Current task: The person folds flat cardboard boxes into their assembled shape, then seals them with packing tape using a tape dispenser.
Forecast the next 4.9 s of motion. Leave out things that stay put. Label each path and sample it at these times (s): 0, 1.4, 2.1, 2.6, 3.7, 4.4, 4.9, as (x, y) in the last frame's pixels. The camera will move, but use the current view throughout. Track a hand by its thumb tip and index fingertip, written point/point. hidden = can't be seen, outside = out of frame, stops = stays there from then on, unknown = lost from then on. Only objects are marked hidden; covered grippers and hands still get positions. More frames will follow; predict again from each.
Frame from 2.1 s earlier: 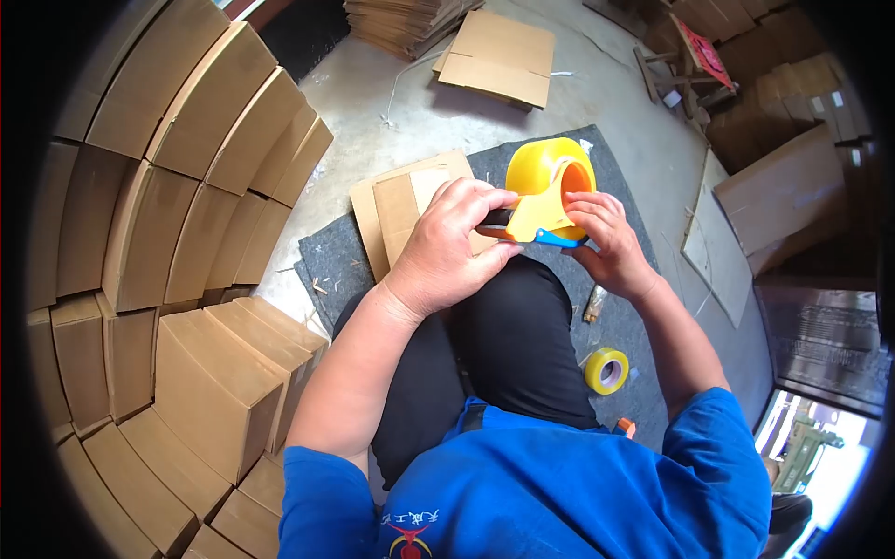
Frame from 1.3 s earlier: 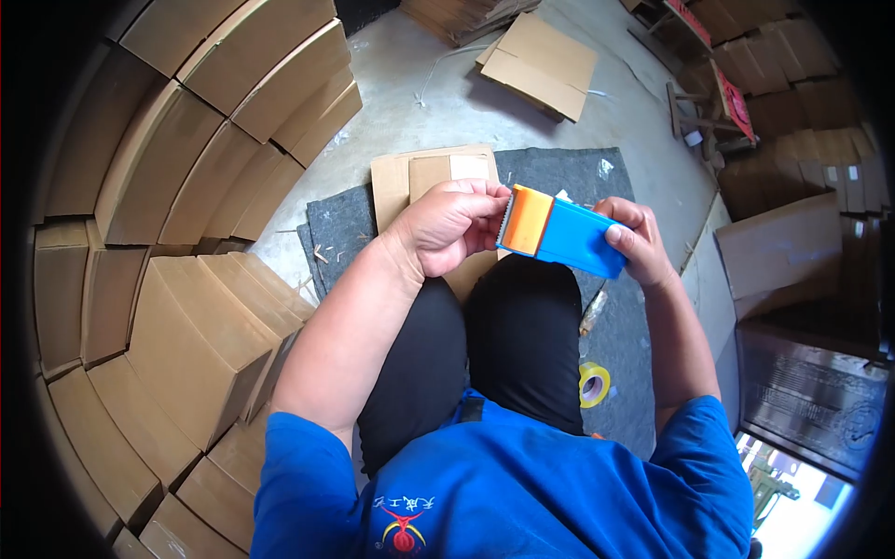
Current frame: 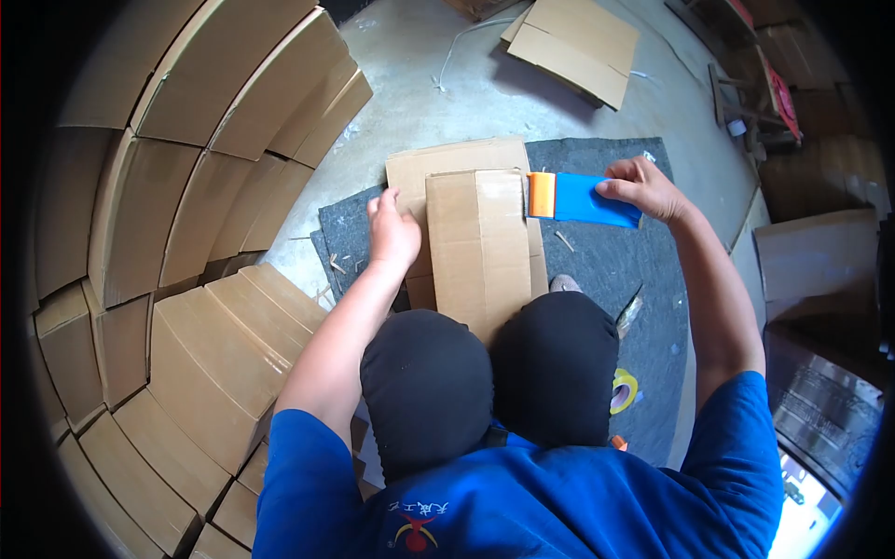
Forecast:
blue and orange tape dispenser with tape roll: (582, 198) (577, 216) (580, 233) (595, 205) (618, 258) (645, 386) (586, 385)
assembled brown cardboard box: (480, 252) (482, 244) (515, 251) (505, 255) (487, 280) stops
left hand: (405, 213)/(394, 189) (418, 158)/(431, 157) (498, 176)/(489, 136) (507, 188)/(485, 149) (485, 161)/(475, 156) (504, 384)/(570, 385) (481, 366)/(495, 361)
right hand: (598, 189)/(620, 199) (534, 222)/(544, 195) (538, 238)/(528, 197) (549, 209)/(545, 159) (625, 250)/(628, 257) (691, 395)/(677, 358) (602, 395)/(614, 372)

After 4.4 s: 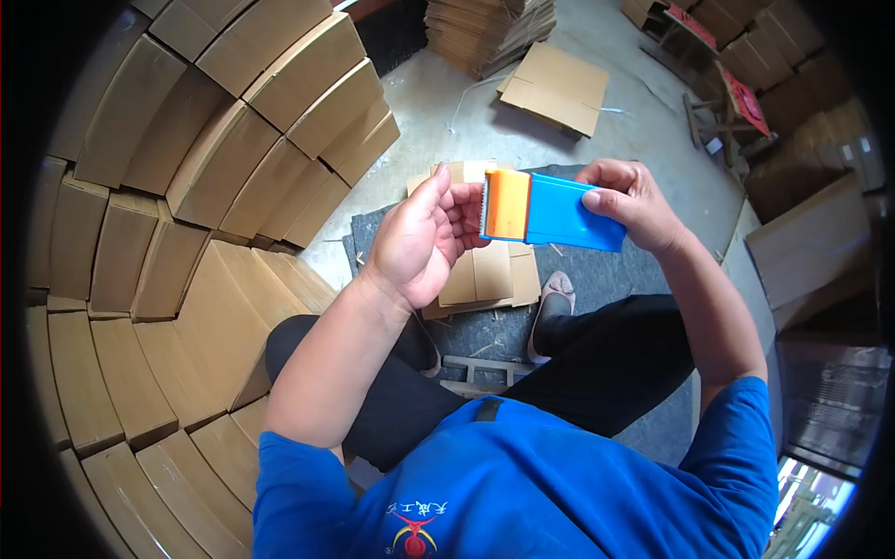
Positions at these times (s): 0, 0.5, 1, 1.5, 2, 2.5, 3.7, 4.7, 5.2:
blue and orange tape dispenser with tape roll: (554, 211) (541, 277) (559, 277) (550, 271) (550, 273) (548, 273) (566, 286) (554, 284) (556, 294)
assembled brown cardboard box: (475, 259) (475, 259) (475, 259) (475, 259) (475, 259) (479, 230) stops
left hand: (442, 169)/(484, 185) (457, 266)/(469, 268) (396, 267)/(404, 268) (419, 267)/(421, 275) (425, 281)/(409, 292) (509, 309)/(480, 246) (499, 301)/(482, 242) (491, 301)/(482, 244) unknown
right hand: (584, 199)/(580, 199) (549, 272)/(568, 274) (566, 267)/(587, 271) (554, 264)/(572, 264) (554, 267)/(568, 265) (552, 267)/(565, 268) (522, 285)/(526, 264) (515, 283)/(512, 281) (520, 282)/(517, 283)

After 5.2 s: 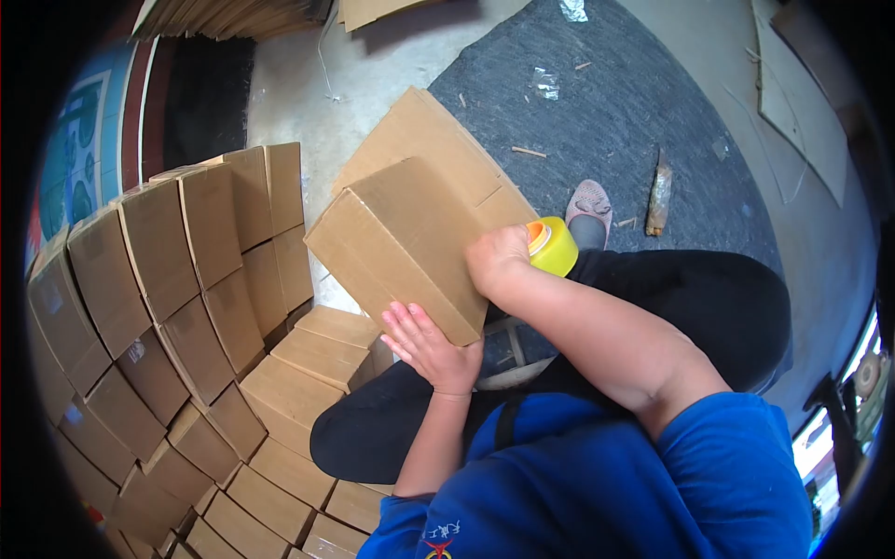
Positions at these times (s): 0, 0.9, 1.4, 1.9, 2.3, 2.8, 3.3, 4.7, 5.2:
blue and orange tape dispenser with tape roll: (545, 247) (431, 280) (525, 274) (497, 305) (509, 193) (510, 164) (402, 336) (389, 277) (397, 266)
assembled brown cardboard box: (388, 260) (377, 292) (377, 292) (408, 248) (409, 231) (421, 219) (420, 212) stops
right hand: (488, 264)/(488, 261) (410, 311)/(437, 233) (498, 277)/(529, 216) (511, 288)/(501, 285) (499, 166)/(503, 168) (485, 138)/(499, 141) (377, 379)/(397, 313) (348, 298)/(369, 247) (359, 288)/(376, 241)

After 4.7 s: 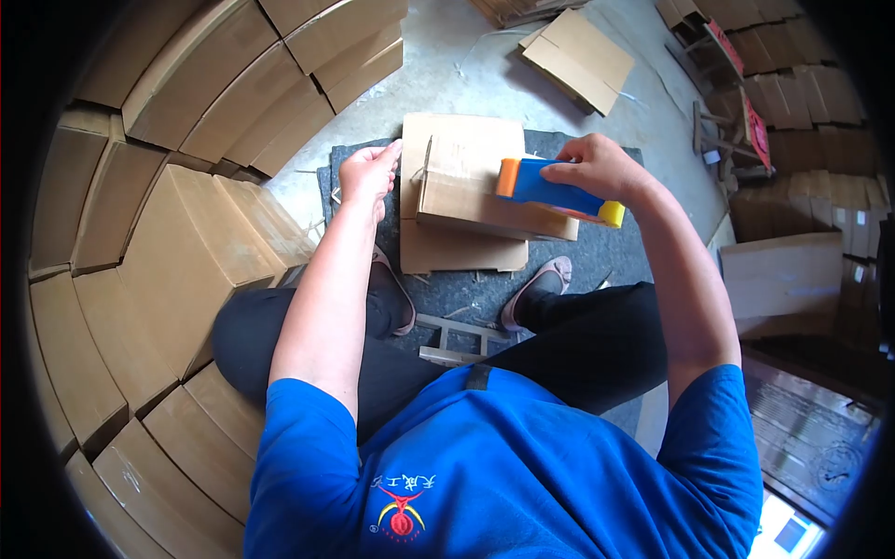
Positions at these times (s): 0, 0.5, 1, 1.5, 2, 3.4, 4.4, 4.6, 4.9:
blue and orange tape dispenser with tape roll: (557, 190) (550, 191) (553, 186) (553, 186) (553, 186) (553, 186) (556, 191) (587, 199) (626, 214)
left hand: (402, 142)/(396, 156) (403, 150)/(399, 163) (400, 150)/(397, 163) (399, 149)/(396, 161) (420, 162)/(421, 171) (429, 158)/(435, 172) (481, 174)/(458, 133) stops
right hand: (545, 173)/(559, 166) (531, 177)/(549, 168) (483, 207)/(482, 187) (438, 216)/(423, 191) (434, 226)/(423, 189) (443, 234)/(433, 182) (539, 174)/(566, 178) (594, 191)/(599, 190) (638, 206)/(635, 205)

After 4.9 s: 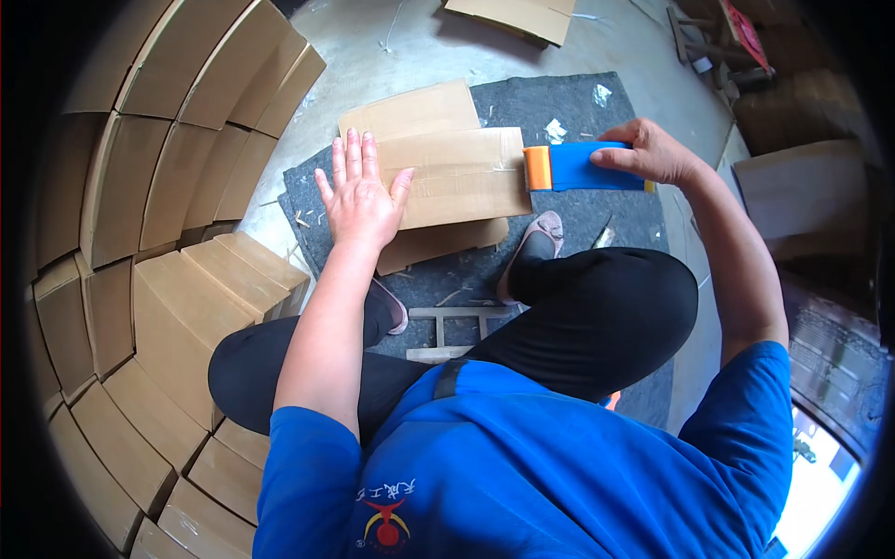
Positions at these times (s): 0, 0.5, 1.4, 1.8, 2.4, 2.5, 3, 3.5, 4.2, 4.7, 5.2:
blue and orange tape dispenser with tape roll: (587, 166) (591, 166) (579, 168) (576, 170) (574, 173) (572, 173) (598, 175) (577, 170) (593, 193) (581, 190) (581, 190)
assembled brown cardboard box: (445, 177) (445, 177) (448, 179) (450, 179) (469, 178) (468, 178) (479, 176) (481, 179) (487, 174) (458, 175) (438, 176)
left hand: (406, 172)/(364, 134) (387, 168)/(365, 136) (394, 168)/(367, 135) (453, 161)/(423, 122) (539, 207)/(526, 136) (535, 208)/(522, 138) (532, 206)/(522, 135) (536, 216)/(524, 139) (535, 219)/(534, 162) (534, 222)/(531, 167) (490, 192)/(470, 154)
right hand: (593, 158)/(598, 151) (605, 155)/(604, 152) (595, 161)/(592, 157) (592, 159)/(588, 157) (590, 162)/(589, 167) (588, 162)/(588, 167) (615, 169)/(615, 173) (586, 174)/(594, 173) (583, 207)/(586, 198) (510, 154)/(510, 143) (507, 138)/(495, 123)

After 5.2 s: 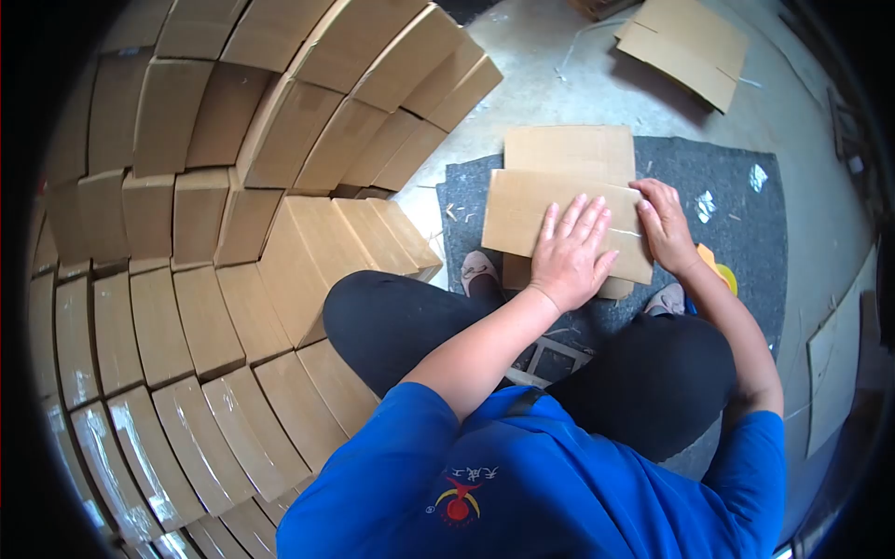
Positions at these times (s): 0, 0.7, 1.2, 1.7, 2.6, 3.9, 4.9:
assembled brown cardboard box: (566, 224) (242, 322) (240, 335) (240, 335) (267, 276) (276, 265) (276, 265)
flat folded cardboard box: (568, 154) (568, 154) (568, 154) (568, 154) (568, 154) (568, 208) (578, 230)
left hand: (612, 252)/(604, 210) (296, 387)/(242, 358) (333, 362)/(291, 350) (312, 352)/(284, 341) (283, 302)/(242, 294) (508, 257)/(497, 253) (563, 304)/(524, 308)
right hand: (644, 204)/(636, 185) (299, 222)/(334, 134) (281, 330)/(274, 284) (290, 329)/(270, 289) (507, 252)/(515, 217) (679, 305)/(675, 302) (661, 275)/(661, 258)

